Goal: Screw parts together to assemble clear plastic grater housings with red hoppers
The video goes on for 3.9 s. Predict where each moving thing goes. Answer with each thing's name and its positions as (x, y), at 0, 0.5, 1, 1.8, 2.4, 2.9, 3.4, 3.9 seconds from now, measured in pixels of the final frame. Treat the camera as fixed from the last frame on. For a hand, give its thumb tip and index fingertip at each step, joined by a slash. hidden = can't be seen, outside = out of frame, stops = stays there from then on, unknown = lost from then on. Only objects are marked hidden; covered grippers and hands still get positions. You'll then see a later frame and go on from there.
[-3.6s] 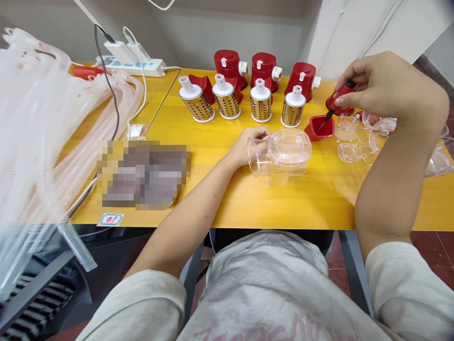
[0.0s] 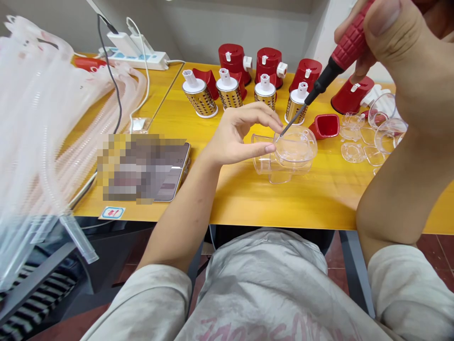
red and black screwdriver: (331, 71) (329, 67) (331, 62) (314, 69) (286, 81) stops
tiny metal screw: (279, 136) (274, 134) hidden hidden (254, 108) (254, 108) stops
left hand: (281, 152)/(277, 136) (284, 141)/(271, 140) (257, 101)/(250, 108) (260, 116)/(260, 109) (253, 104)/(252, 102) (254, 105)/(253, 102) (255, 105)/(254, 103) (258, 107)/(256, 104)
right hand: (327, 32)/(342, 30) outside/(340, 23) outside (320, 44)/(323, 13) (297, 78)/(297, 51) (297, 77)/(299, 50) (297, 72)/(299, 49) (295, 76)/(297, 48)

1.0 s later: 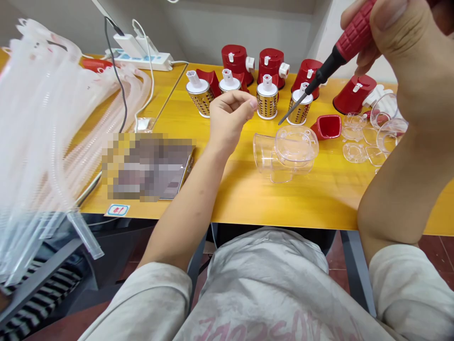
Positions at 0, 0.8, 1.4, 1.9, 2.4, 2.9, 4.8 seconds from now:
red and black screwdriver: (333, 63) (316, 69) (289, 81) (290, 80) (290, 80) (290, 80) (324, 89)
tiny metal screw: hidden hidden (256, 108) (257, 108) (258, 109) (260, 109) (292, 156)
left hand: (260, 101)/(253, 107) (262, 116)/(262, 109) (255, 104)/(254, 102) (256, 105)/(256, 102) (257, 105)/(257, 103) (260, 107)/(259, 104) (277, 166)/(297, 135)
right hand: outside (322, 45)/(325, 15) (299, 78)/(300, 52) (300, 77)/(301, 51) (300, 72)/(302, 50) (298, 76)/(300, 49) outside/(341, 24)

